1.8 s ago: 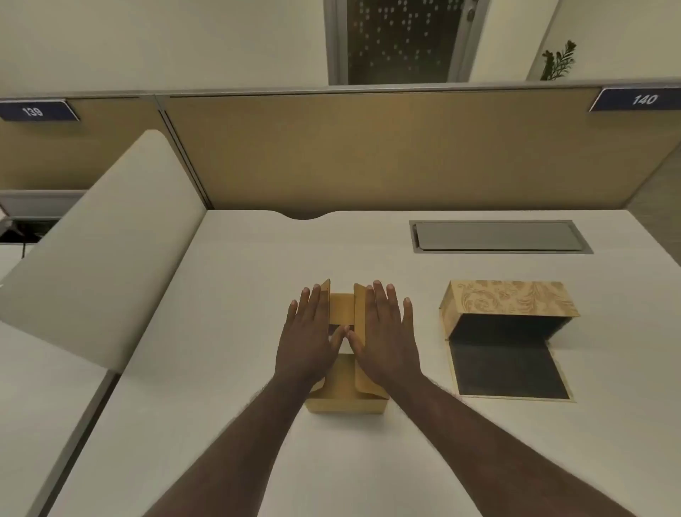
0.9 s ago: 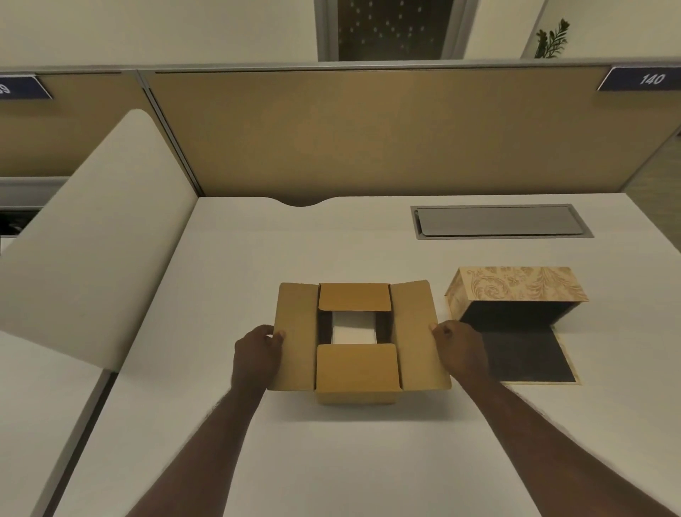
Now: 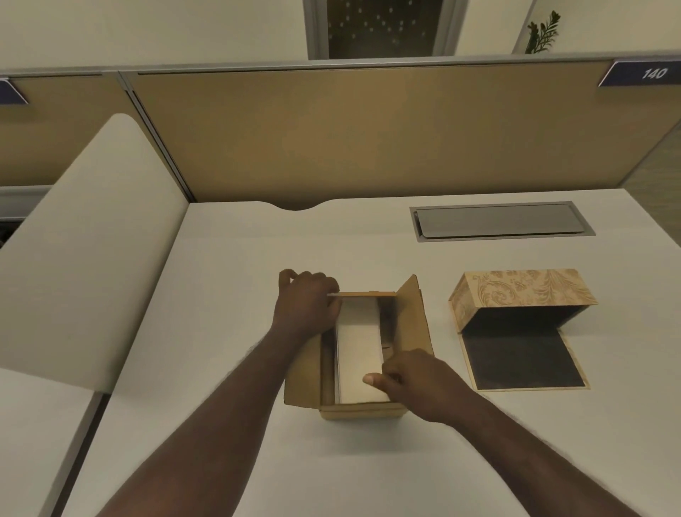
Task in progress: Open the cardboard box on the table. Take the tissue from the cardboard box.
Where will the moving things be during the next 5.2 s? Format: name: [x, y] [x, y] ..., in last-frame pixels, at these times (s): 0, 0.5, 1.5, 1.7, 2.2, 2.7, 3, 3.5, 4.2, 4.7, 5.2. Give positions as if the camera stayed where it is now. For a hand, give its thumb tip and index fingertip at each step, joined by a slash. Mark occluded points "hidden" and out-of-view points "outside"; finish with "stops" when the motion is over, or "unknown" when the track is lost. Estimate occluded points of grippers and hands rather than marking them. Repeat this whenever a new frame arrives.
stack of white tissues: [360, 350] [360, 350] [360, 353] [359, 354] [364, 353] [363, 352] [361, 351] [361, 351] [366, 335] [397, 288] [505, 269]
left hand: [335, 296]/[334, 292] [337, 273]/[336, 276] [362, 327]/[346, 340] [363, 328]/[352, 351] [371, 328]/[354, 351] [365, 323]/[361, 351] [366, 319]/[356, 342] [365, 319]/[360, 342] [356, 301]/[360, 313] [388, 253]/[399, 265] [495, 236]/[491, 250]
right hand: [366, 377]/[394, 393] [366, 436]/[369, 405] [360, 339]/[373, 349] [360, 338]/[369, 350] [367, 334]/[367, 348] [370, 339]/[374, 349] [372, 332]/[372, 342] [371, 331]/[371, 342] [366, 302]/[368, 308] [408, 253]/[390, 263] [519, 239]/[489, 248]

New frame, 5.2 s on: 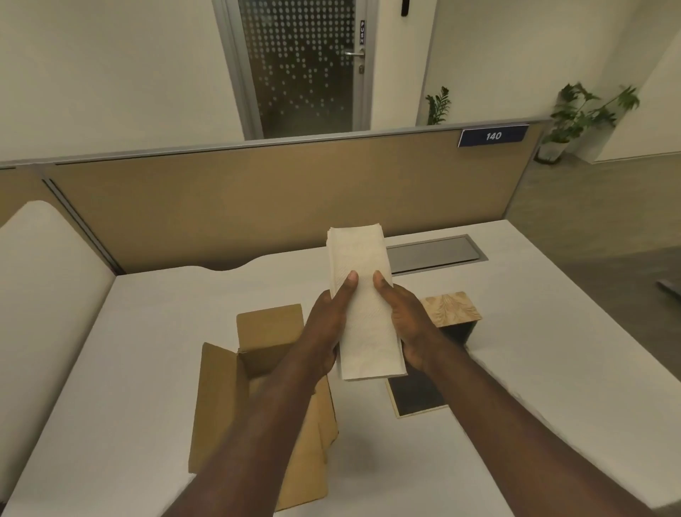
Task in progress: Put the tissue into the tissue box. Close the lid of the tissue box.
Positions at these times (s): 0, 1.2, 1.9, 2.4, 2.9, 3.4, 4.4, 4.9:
stack of white tissues: [365, 301] [465, 391] [450, 372] [450, 360] [444, 353] [441, 352] [443, 359] [445, 360]
left hand: [355, 275]/[364, 286] [470, 405]/[458, 416] [417, 380]/[396, 380] [417, 360]/[394, 361] [418, 361]/[387, 363] [415, 359]/[382, 361] [417, 360]/[383, 316] [428, 373]/[383, 320]
right hand: [373, 275]/[361, 285] [474, 359]/[467, 361] [477, 371]/[471, 364] [478, 366]/[474, 367] [471, 353]/[472, 355] [469, 351]/[467, 355] [463, 344]/[464, 300] [465, 352]/[471, 301]

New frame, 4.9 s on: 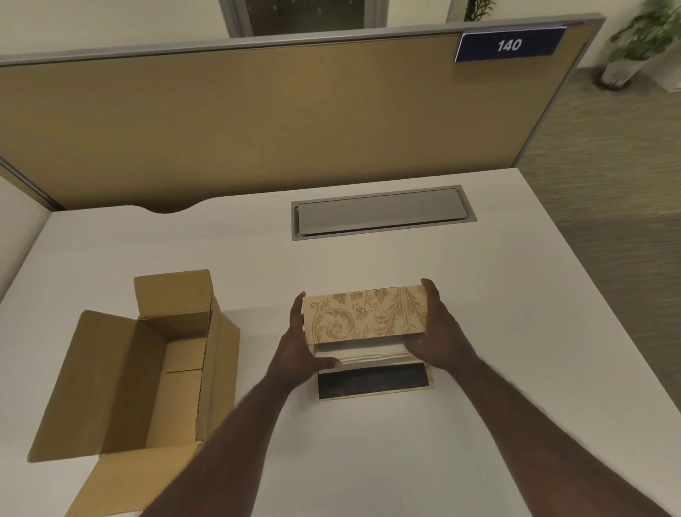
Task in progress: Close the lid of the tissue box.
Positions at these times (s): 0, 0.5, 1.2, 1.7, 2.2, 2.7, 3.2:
floral patterned tissue box: [366, 323] [370, 327] [371, 338] [373, 347] [373, 354] stops
left hand: [345, 364]/[307, 296] [345, 339]/[307, 303] [341, 367]/[324, 342] [341, 391]/[326, 355] [338, 402]/[327, 363] [340, 403]/[321, 365] [351, 390]/[310, 342]
right hand: [398, 344]/[420, 282] [392, 358]/[427, 287] [403, 359]/[417, 329] [407, 385]/[417, 350] [407, 394]/[419, 362] [409, 396]/[421, 366] [401, 380]/[440, 335]

